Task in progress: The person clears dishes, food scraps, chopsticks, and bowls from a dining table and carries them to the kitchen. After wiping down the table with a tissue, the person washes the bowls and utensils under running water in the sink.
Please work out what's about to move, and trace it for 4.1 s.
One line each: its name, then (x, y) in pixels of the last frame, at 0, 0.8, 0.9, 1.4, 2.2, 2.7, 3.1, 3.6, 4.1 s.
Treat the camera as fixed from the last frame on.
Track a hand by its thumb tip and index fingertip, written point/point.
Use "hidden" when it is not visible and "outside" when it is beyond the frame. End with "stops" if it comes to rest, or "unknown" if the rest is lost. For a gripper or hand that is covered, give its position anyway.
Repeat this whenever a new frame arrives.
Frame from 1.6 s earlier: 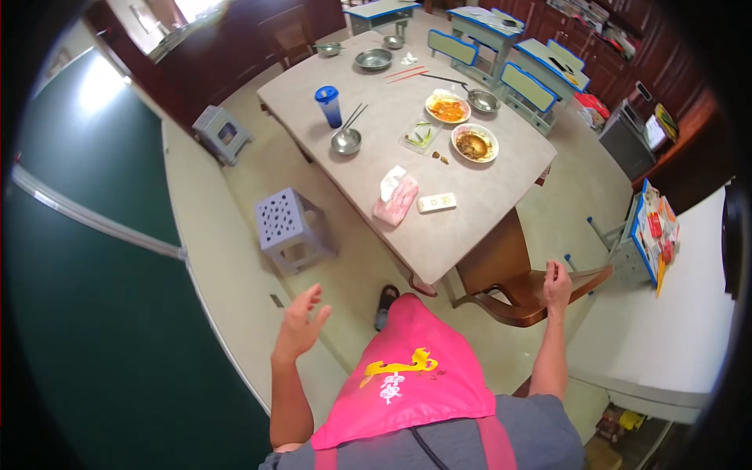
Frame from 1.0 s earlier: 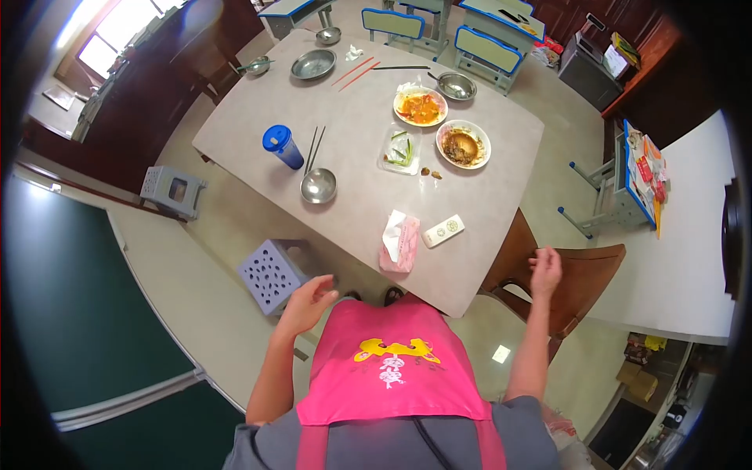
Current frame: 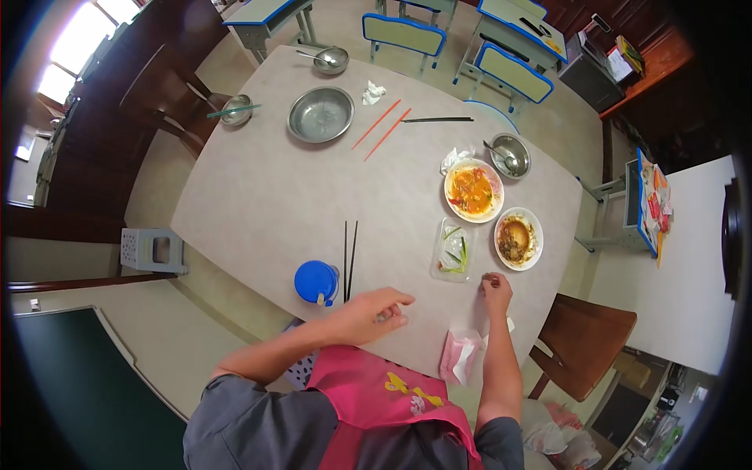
crumpled white tissue: (372, 93) (382, 90) (390, 93) (403, 122) (425, 178) (456, 331) (453, 339) (418, 311) (375, 257)
brown food scraps: (486, 278) (449, 245) (449, 245) (449, 245) (449, 245) hidden hidden hidden hidden
left hand: (401, 319)/(408, 301) (385, 99)/(384, 92) (390, 99)/(389, 96) (451, 158)/(460, 152) (418, 183)/(420, 179) (449, 338)/(458, 320) (311, 261)/(307, 241) (223, 123)/(224, 116) (229, 107)/(231, 104)
right hand: (486, 280)/(490, 273) (493, 302)/(499, 297) (489, 308)/(495, 303) (484, 311)/(489, 304) (474, 317)/(480, 307) (450, 330)/(460, 307) (459, 336)/(464, 321) (431, 315)/(443, 302) (390, 269)/(409, 254)

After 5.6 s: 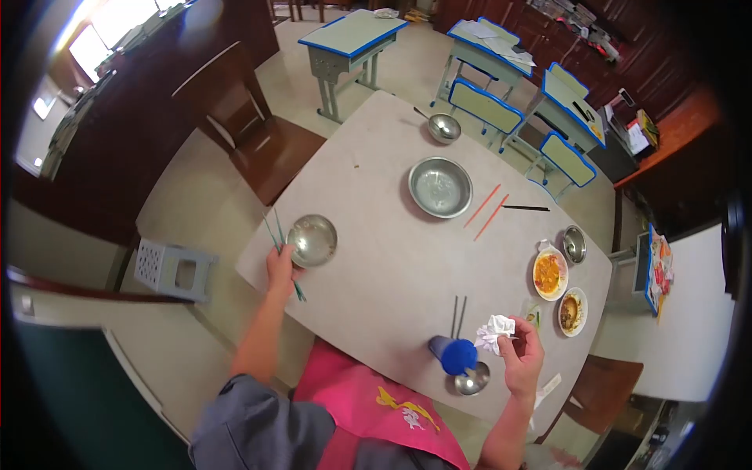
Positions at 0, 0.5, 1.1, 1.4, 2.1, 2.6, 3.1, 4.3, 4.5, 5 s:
small steel bowl: (311, 241) (279, 235) (286, 244) (297, 243) (289, 250) (288, 244) (286, 255) (286, 253) (288, 253) (308, 251)
green chopsticks: (284, 255) (251, 246) (256, 242) (265, 235) (259, 239) (255, 234) (248, 243) (252, 238) (256, 240) (275, 232)
crumpled white tissue: (495, 333) (380, 170) (358, 169) (356, 172) (383, 128) (336, 196) (338, 234) (418, 208) (397, 199) (376, 261)
left hand: (291, 243)/(292, 245) (259, 232)/(258, 231) (267, 236)/(263, 237) (276, 233)/(274, 234) (268, 238)/(268, 235) (266, 231)/(263, 231) (261, 243)/(259, 241) (263, 238)/(262, 234) (266, 240)/(264, 237) (284, 236)/(282, 233)
right hand: (501, 338)/(510, 319) (372, 169)/(381, 160) (355, 173)/(350, 163) (354, 169)/(348, 162) (380, 125)/(379, 121) (337, 191)/(327, 185) (341, 234)/(329, 231) (406, 203)/(411, 199) (393, 199)/(396, 193) (377, 262)/(372, 255)

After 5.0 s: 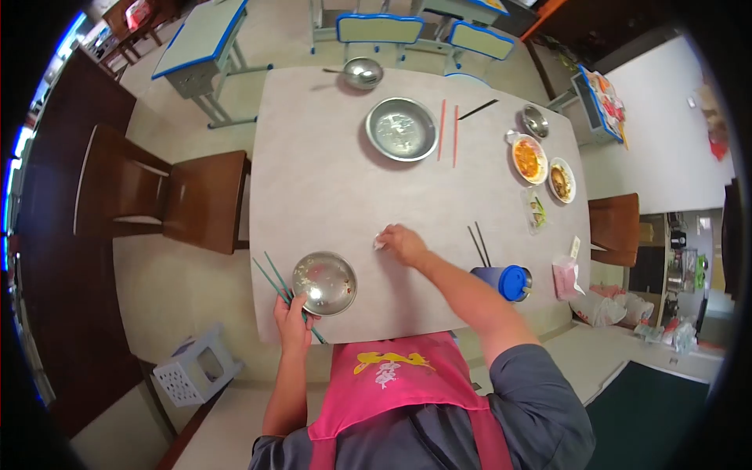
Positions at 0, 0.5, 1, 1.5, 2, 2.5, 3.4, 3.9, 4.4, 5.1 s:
large steel basin: (401, 129) (401, 129) (401, 129) (401, 129) (401, 129) (401, 129) (401, 129) (403, 131) (411, 170) (417, 198)
small steel bowl: (323, 283) (353, 271) (394, 223) (393, 134) (393, 143) (393, 143) (393, 143) hidden hidden hidden
small steel bowl: (362, 74) (362, 74) (362, 74) (362, 74) (362, 74) (365, 72) (408, 114) (401, 134) (409, 176) (420, 204)
medium steel bowl: (535, 121) (535, 121) (535, 121) (535, 121) (535, 121) (535, 121) (535, 121) (535, 121) (521, 126) (486, 197)
green chopsticks: (288, 297) (337, 283) (394, 240) (382, 141) (368, 105) (357, 78) (380, 108) (374, 147) (376, 188) (399, 192)
metal spoon: (342, 72) (342, 72) (342, 72) (342, 72) (342, 72) (358, 80) (393, 100) hidden hidden hidden
metal ladle spoon: (531, 122) (531, 122) (531, 122) (531, 122) (531, 122) (531, 122) (531, 122) (531, 123) (517, 131) (478, 207)
crumpled white tissue: (380, 241) (522, 177) (539, 214) stops
left hand: (300, 295)/(295, 293) (351, 277)/(345, 275) (405, 229)/(396, 230) (396, 134)/(387, 135) (370, 77)/(361, 76) (357, 76)/(354, 77) (394, 112)/(386, 117) (382, 139)/(377, 146) (388, 187)/(383, 189) (405, 206)/(393, 209)
right hand: (387, 245)/(378, 242) (528, 187)/(534, 176) (553, 215)/(557, 205) (535, 211)/(536, 199) (551, 235)/(554, 227) (549, 235)/(547, 230) (545, 179)/(541, 179) (541, 132)/(539, 138) (537, 138)/(537, 143) (510, 201)/(512, 206)

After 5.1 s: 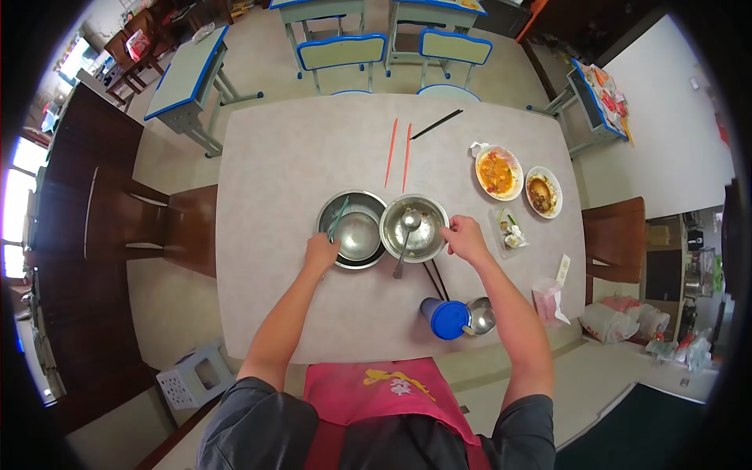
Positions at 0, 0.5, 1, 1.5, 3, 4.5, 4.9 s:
small steel bowl: (355, 236) (331, 226) (321, 223) (329, 215) (359, 226) stops
medium steel bowl: (414, 228) (396, 229) (360, 227) stops
green chopsticks: (334, 226) (301, 223) (289, 225) (293, 217) (381, 163) (364, 161) (361, 121)
red chopsticks: (398, 155) (398, 155) (398, 155) (398, 155) (398, 155) (372, 156) (360, 135)
black chopsticks: (436, 125) (436, 125) (436, 125) (436, 125) (436, 125) (431, 158) (408, 158)
metal spoon: hidden (304, 274) (295, 220) (299, 211) hidden (379, 160) (374, 109)
metal ladle spoon: (405, 240) (386, 239) (342, 248) (350, 244) (362, 265) stops
left hand: (338, 240)/(329, 242) (313, 235)/(309, 241) (305, 231)/(301, 238) (309, 224)/(307, 231) (387, 167)/(385, 165) (365, 162)/(362, 154) (378, 125)/(377, 122)
right hand: (443, 231)/(448, 235) (425, 229)/(429, 233) (377, 217)/(386, 213) (346, 271)/(345, 259) (462, 254)/(463, 245) (429, 155)/(427, 154) (421, 168)/(421, 168)

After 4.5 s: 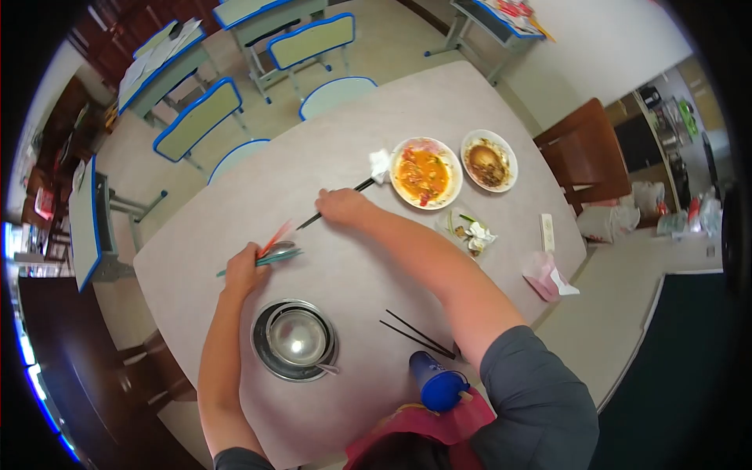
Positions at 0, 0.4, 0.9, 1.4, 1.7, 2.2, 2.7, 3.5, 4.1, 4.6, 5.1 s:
small steel bowl: (479, 347) (479, 347) (479, 347) (479, 347) (479, 347) (479, 347) (479, 347) (479, 347) (479, 347) (440, 335) (302, 354)
green chopsticks: (263, 261) (215, 257) (319, 242) (282, 359) (262, 415) (300, 427) (330, 422) (363, 368) (308, 390) (276, 411) (287, 395)
red chopsticks: (271, 242) (232, 259) (335, 254) (291, 347) (260, 404) (296, 417) (330, 408) (356, 357) (307, 383) (278, 407) (290, 394)
black chopsticks: (336, 203) (311, 222) (344, 241) (290, 343) (261, 400) (299, 413) (339, 408) (363, 356) (307, 387) (275, 402) (288, 389)
black chopsticks: (417, 335) (417, 335) (417, 335) (417, 335) (417, 335) (419, 336) (389, 318) (382, 308) (303, 372) (273, 395) (285, 382)
metal spoon: (278, 249) (220, 229) (321, 222) (257, 337) (230, 400) (276, 414) hidden hidden hidden hidden hidden
crumpled white tissue: (378, 164) (378, 164) (378, 164) (398, 222) (442, 227) (462, 230) stops
left hand: (265, 262)/(257, 255) (234, 248)/(234, 239) (338, 237)/(347, 244) (283, 339)/(299, 350) (253, 397)/(271, 401) (297, 410)/(309, 417) (346, 403)/(351, 410) (380, 352)/(376, 355) (329, 380)/(328, 372) (279, 392)/(282, 394) (296, 379)/(296, 384)
right hand: (329, 208)/(328, 206) (328, 231)/(328, 229) (340, 223)/(335, 221) (395, 235)/(394, 229) (450, 244)/(448, 233) (428, 345)/(430, 331) (418, 333)/(415, 327) (408, 326)/(409, 318) (506, 322)/(512, 317) (462, 332)/(461, 333) (324, 347)/(328, 332)

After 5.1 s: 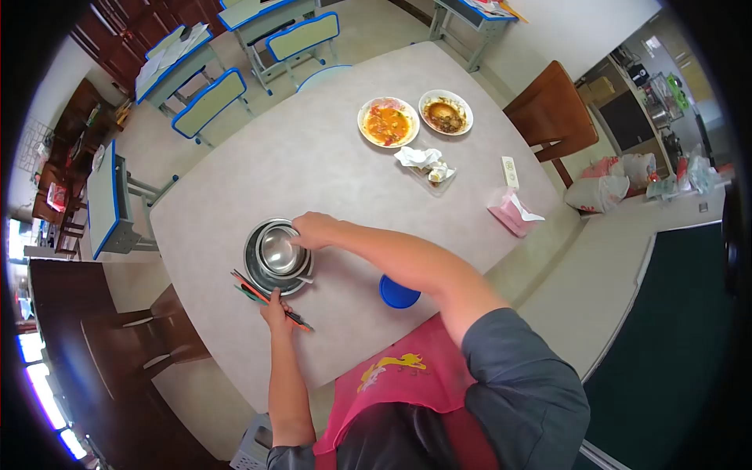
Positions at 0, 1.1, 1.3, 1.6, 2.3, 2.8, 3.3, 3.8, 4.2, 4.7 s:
large steel basin: (278, 257) (279, 259) (278, 258) (276, 259) (278, 257) (291, 263) (292, 246) (478, 154) (590, 169) (627, 176)
small steel bowl: (280, 250) (280, 248) (278, 249) (279, 249) (281, 248) (293, 258) (305, 242) (532, 150) (625, 173) (648, 177)
medium steel bowl: (282, 254) (281, 252) (280, 254) (280, 252) (281, 252) (295, 258) (301, 240) (491, 151) (596, 170) (632, 178)
green chopsticks: (268, 304) (272, 300) (272, 300) (275, 303) (275, 302) (274, 304) (264, 293) (483, 191) (595, 175) (629, 161)
red chopsticks: (271, 305) (276, 302) (276, 303) (278, 305) (279, 304) (278, 308) (272, 299) (487, 216) (595, 188) (629, 175)
black chopsticks: (269, 298) (272, 294) (273, 295) (275, 296) (275, 298) (275, 300) (270, 290) (488, 191) (597, 173) (630, 167)
black chopsticks: (269, 298) (274, 292) (274, 294) (276, 295) (276, 297) (275, 302) (272, 293) (502, 191) (612, 177) (641, 169)
metal spoon: hidden hidden hidden hidden hidden hidden hidden (482, 153) (597, 152) (631, 153)
metal ladle spoon: (304, 278) (307, 277) (306, 277) (304, 277) (305, 277) (313, 290) (322, 285) (525, 210) (606, 205) (635, 195)
clear plastic food container: (430, 172) (428, 176) (426, 180) (418, 174) (463, 267) (464, 281) (481, 264) (567, 232) (613, 242) (637, 230)
crumpled white tissue: (439, 172) (437, 188) (435, 192) (424, 189) (458, 277) (461, 289) (475, 285) (565, 261) (607, 260) (633, 238)
crumpled white tissue: (416, 157) (438, 184) (435, 185) (426, 177) (465, 269) (470, 283) (489, 277) (581, 247) (622, 251) (644, 234)
brown food scraps: hidden (426, 171) (426, 176) (415, 173) (460, 257) (466, 271) (478, 261) (569, 232) (614, 238) (639, 224)
left hand: (277, 287)/(277, 294) (281, 287)/(278, 292) (281, 287)/(279, 293) (280, 287)/(279, 293) (281, 287)/(279, 293) (284, 295)/(278, 295) (282, 286)/(273, 280) (493, 188)/(488, 187) (599, 178)/(597, 176) (632, 173)/(631, 170)
right hand: (297, 241)/(303, 233) (439, 169)/(446, 163) (439, 173)/(447, 169) (432, 170)/(435, 162) (472, 261)/(482, 262) (475, 279)/(477, 286) (494, 271)/(492, 271) (587, 236)/(583, 236) (626, 245)/(622, 248) (647, 231)/(644, 233)

